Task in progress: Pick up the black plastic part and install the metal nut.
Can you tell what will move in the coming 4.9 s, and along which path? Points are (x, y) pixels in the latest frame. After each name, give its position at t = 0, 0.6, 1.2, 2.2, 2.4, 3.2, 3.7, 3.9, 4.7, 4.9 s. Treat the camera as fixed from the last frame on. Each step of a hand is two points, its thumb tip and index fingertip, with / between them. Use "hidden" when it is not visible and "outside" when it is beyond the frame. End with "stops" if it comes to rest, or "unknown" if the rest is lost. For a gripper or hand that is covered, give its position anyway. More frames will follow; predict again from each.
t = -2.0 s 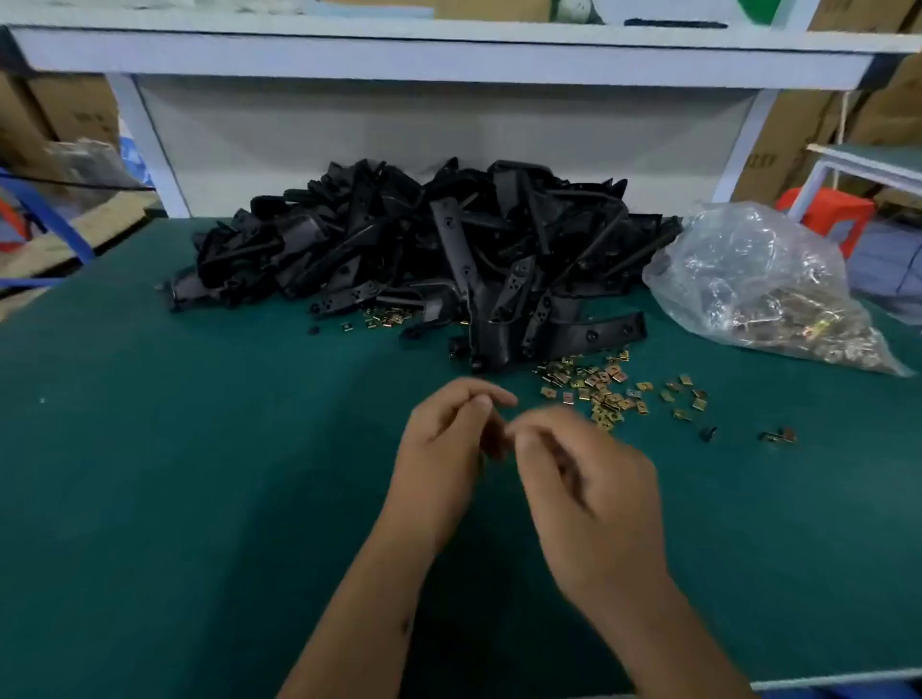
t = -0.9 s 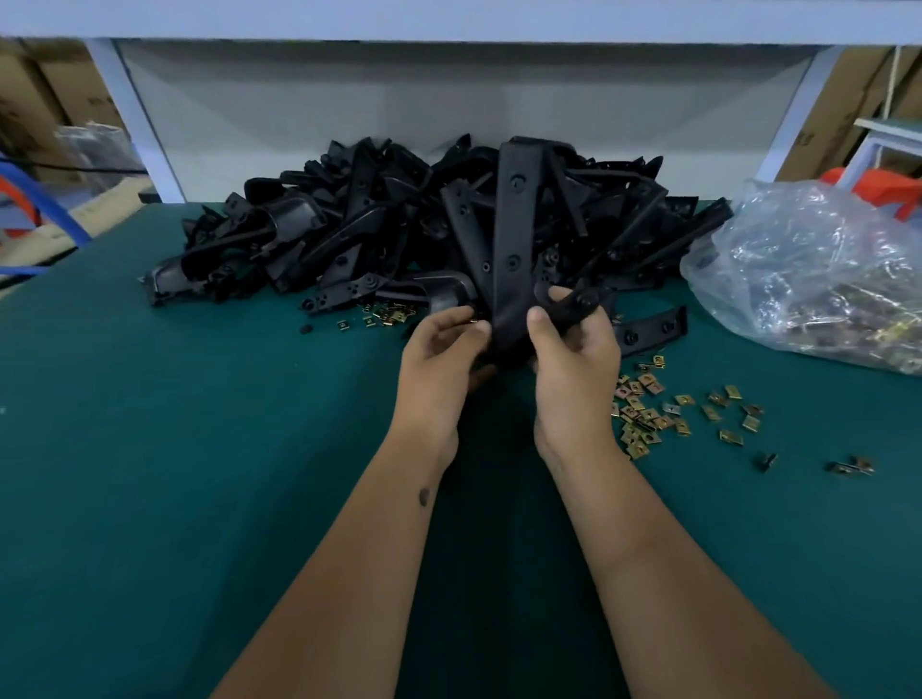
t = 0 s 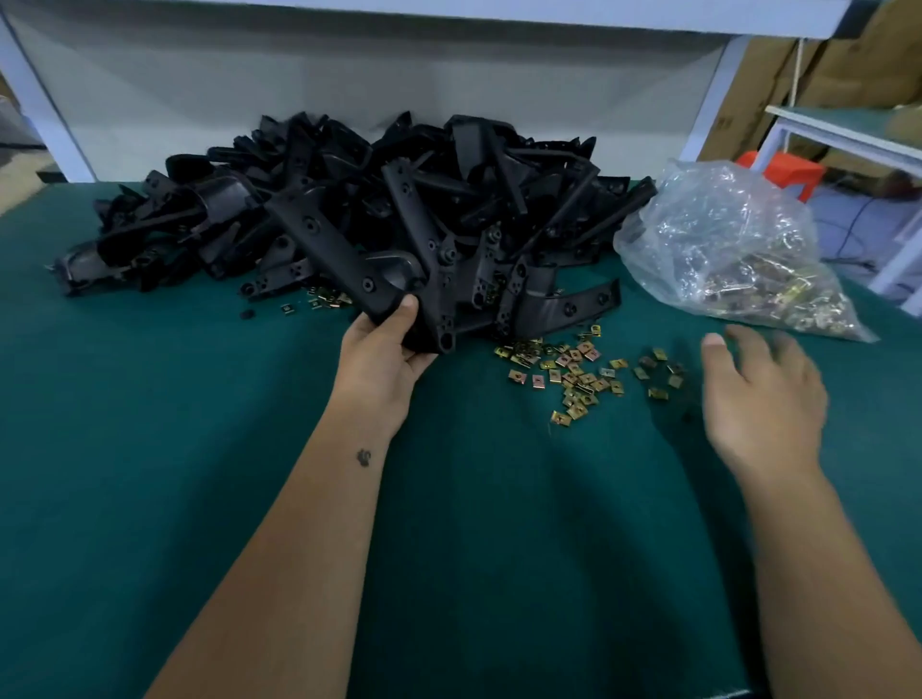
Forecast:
black V-shaped plastic part: (403, 300) (393, 304) (385, 303) (364, 306) (372, 307) (372, 308) (382, 302) (382, 300) (378, 295) (383, 293)
black V-shaped plastic part: (547, 308) (528, 310) (461, 281) stops
heap of brass clip nuts: (569, 375) (572, 325) (483, 344) (446, 350) stops
brass clip nut: hidden hidden hidden hidden hidden (451, 281) (436, 290) (441, 292) hidden hidden
left hand: (413, 300)/(415, 293) (400, 299)/(400, 289) (403, 301)/(407, 288) (384, 318)/(375, 294) (390, 318)/(384, 285) (387, 318)/(383, 309) (398, 314)/(397, 299) (400, 317)/(397, 297) (410, 287)/(392, 276) (415, 286)/(402, 276)
right hand: (711, 337)/(723, 330) (492, 339)/(562, 312) (511, 280)/(492, 284) (470, 319)/(478, 327) (489, 300)/(491, 315) (452, 297)/(451, 274) (438, 301)/(433, 288) (442, 302)/(436, 293) (417, 302)/(411, 303) (418, 298)/(415, 301)

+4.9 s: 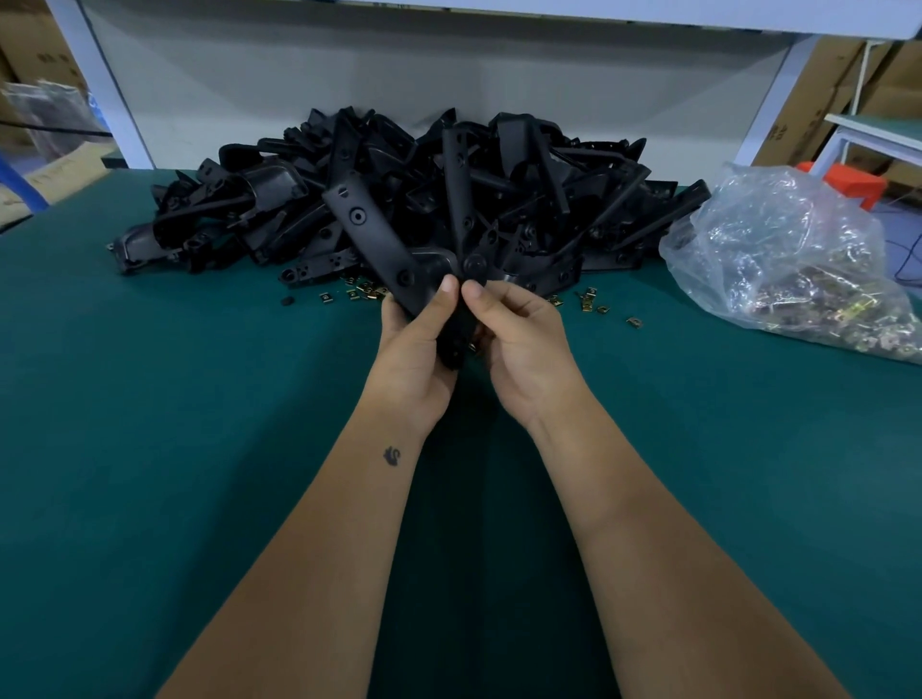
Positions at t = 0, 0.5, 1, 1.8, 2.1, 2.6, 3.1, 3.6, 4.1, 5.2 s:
black V-shaped plastic part: (425, 285) (380, 292) (387, 294) (397, 289) (408, 291) (417, 292) (418, 292) (418, 294) (427, 288) (428, 286)
left hand: (456, 281)/(443, 271) (409, 280)/(402, 278) (415, 274)/(407, 277) (422, 275)/(431, 275) (434, 278)/(446, 278) (444, 280)/(449, 277) (446, 281)/(445, 275) (450, 285)/(441, 277) (460, 283)/(456, 270) (460, 286)/(449, 271)
right hand: (459, 293)/(456, 295) (465, 345)/(483, 342) (503, 321)/(500, 306) (458, 310)/(455, 289) (470, 298)/(468, 286) (475, 293)/(472, 280) (474, 292)/(472, 282) (472, 295)/(472, 287) (474, 290)/(478, 292) (469, 288)/(469, 301)

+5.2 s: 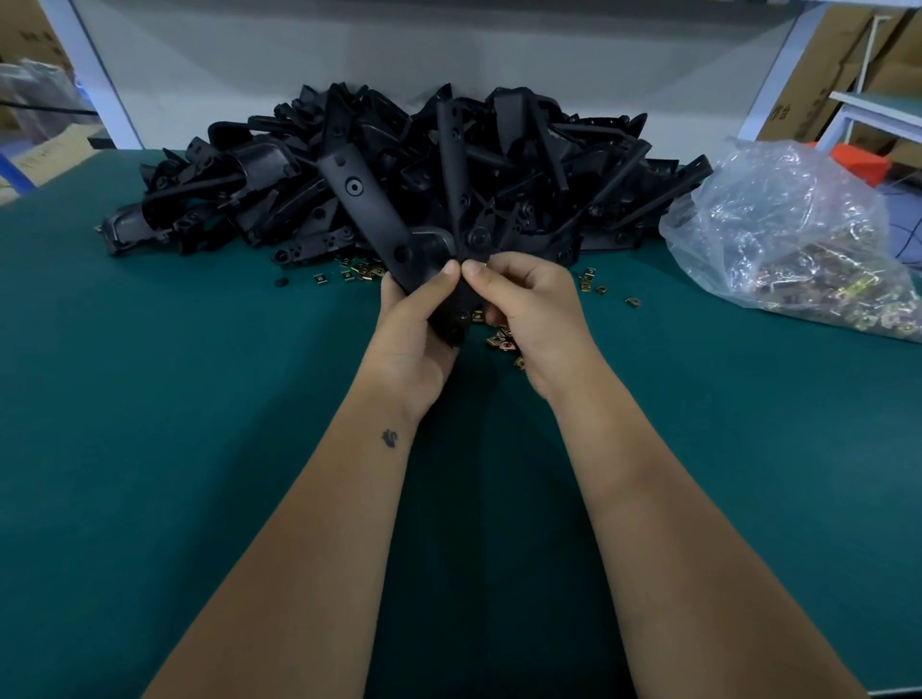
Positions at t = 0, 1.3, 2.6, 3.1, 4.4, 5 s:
black V-shaped plastic part: (424, 264) (397, 267) (396, 269) (400, 267) (428, 259) (419, 262)
brass clip nut: hidden (435, 269) (431, 238) (440, 239) (477, 231) (456, 225)
brass clip nut: hidden hidden (472, 267) (460, 283) hidden (476, 268)
left hand: (456, 265)/(444, 249) (422, 269)/(424, 277) (425, 282)/(432, 257) (433, 282)/(440, 257) (471, 279)/(453, 258) (453, 282)/(449, 258)
right hand: (465, 266)/(465, 279) (591, 319)/(568, 278) (472, 281)/(468, 260) (457, 288)/(457, 273) (471, 281)/(478, 293) (461, 272)/(471, 293)

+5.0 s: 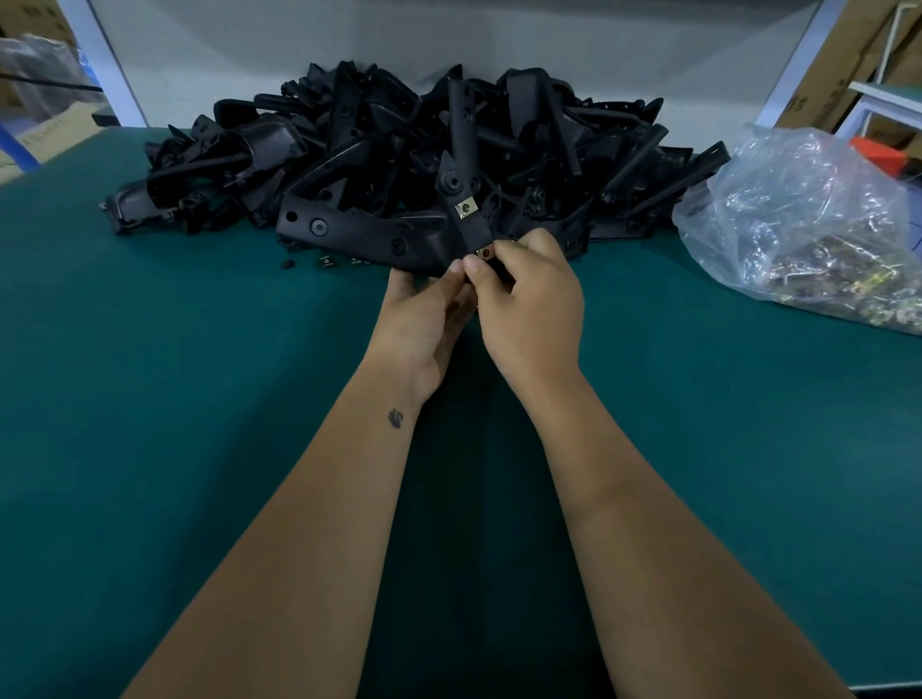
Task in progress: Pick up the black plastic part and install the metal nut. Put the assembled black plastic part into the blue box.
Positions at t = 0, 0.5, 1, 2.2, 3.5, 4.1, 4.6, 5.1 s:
black V-shaped plastic part: (428, 245) (454, 252) (454, 243) hidden hidden hidden hidden hidden
black V-shaped plastic part: hidden hidden hidden hidden (510, 243) (509, 225) (480, 238) (426, 239)
brass clip nut: (467, 208) (512, 233) (506, 204) hidden hidden hidden hidden hidden
brass clip nut: (486, 252) (503, 249) (521, 245) hidden hidden hidden hidden hidden
left hand: (462, 267)/(459, 242) (475, 289)/(480, 249) (457, 248)/(450, 230) outside (435, 278)/(453, 271) (442, 226)/(479, 266) (466, 271)/(473, 261) (429, 277)/(426, 247)
right hand: (471, 256)/(480, 278) (494, 237)/(506, 254) (489, 264)/(500, 253) outside (523, 269)/(522, 220) (527, 243)/(515, 234) (612, 287)/(593, 248) (545, 297)/(510, 258)

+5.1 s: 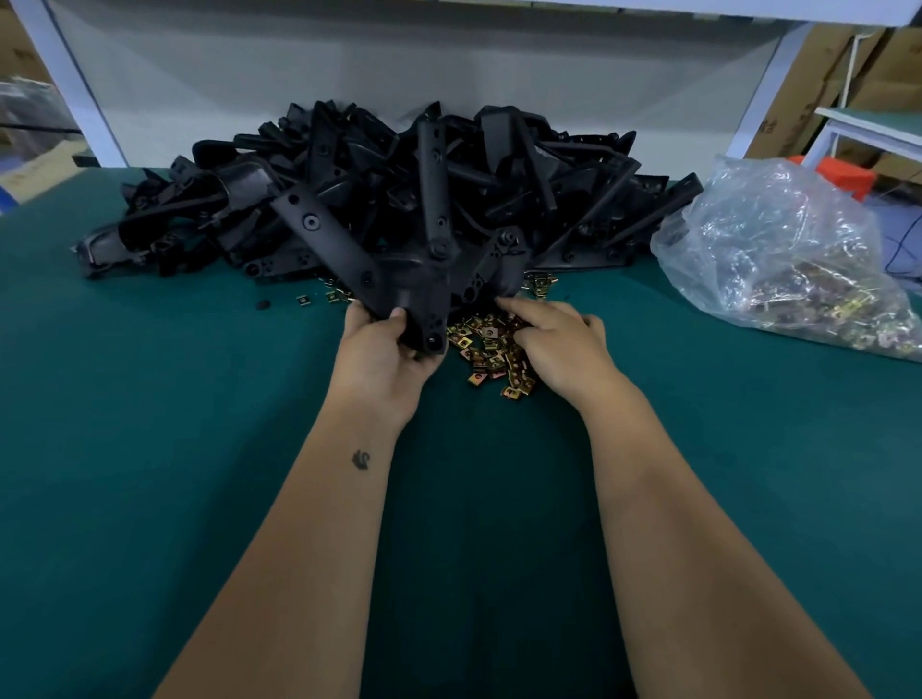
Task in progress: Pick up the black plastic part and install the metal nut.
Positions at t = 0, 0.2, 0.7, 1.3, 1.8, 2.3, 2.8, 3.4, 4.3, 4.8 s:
black V-shaped plastic part: (392, 288) (394, 289) (372, 291) (368, 288) (386, 278) (417, 283) (422, 284) (433, 283) (419, 283) (399, 283)
heap of brass clip nuts: (491, 350) (489, 354) (455, 383) (467, 393) stops
brass clip nut: hidden hidden hidden hidden (467, 300) (483, 270) (485, 275) (503, 269) (475, 267) (451, 257)
left hand: (406, 316)/(401, 288) (410, 315)/(405, 283) (390, 306)/(386, 296) (390, 295)/(383, 293) (413, 276)/(416, 271) (453, 292)/(447, 263) (459, 299)/(440, 272) (476, 299)/(441, 283) (467, 291)/(419, 272) (442, 286)/(413, 275)
right hand: (525, 332)/(488, 293) (513, 333)/(485, 308) (451, 339)/(436, 303) (448, 358)/(452, 350) (461, 306)/(466, 290) (483, 280)/(487, 262) (486, 277)/(493, 270) (481, 280)/(503, 272) (487, 263)/(476, 306) (470, 356)/(484, 359)

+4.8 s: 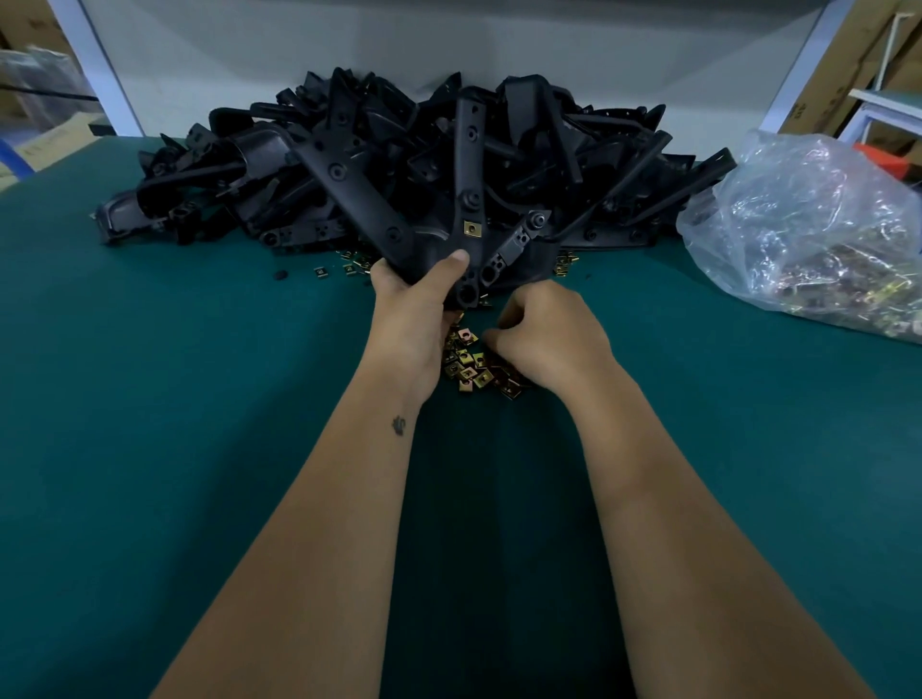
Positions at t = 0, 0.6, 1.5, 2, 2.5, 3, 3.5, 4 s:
black V-shaped plastic part: (419, 255) (417, 247) (417, 251) (425, 247) (431, 245) (426, 244) (452, 248) (429, 240)
brass clip nut: (473, 229) (457, 211) (454, 208) (464, 210) (474, 209) (471, 210) (505, 220) (475, 198)
brass clip nut: hidden (494, 261) (498, 251) (487, 254) (489, 255) (486, 259) (482, 253) (479, 248)
left hand: (463, 259)/(433, 248) (453, 263)/(459, 247) (451, 257)/(457, 247) (459, 261)/(464, 241) (461, 263)/(461, 237) (467, 268)/(455, 233) (489, 277)/(469, 237) (466, 263)/(453, 234)
right hand: (489, 332)/(503, 335) (499, 275)/(495, 248) (503, 261)/(498, 243) (486, 266)/(490, 252) (490, 264)/(487, 249) (486, 267)/(486, 253) (492, 270)/(506, 247) (490, 244)/(485, 254)

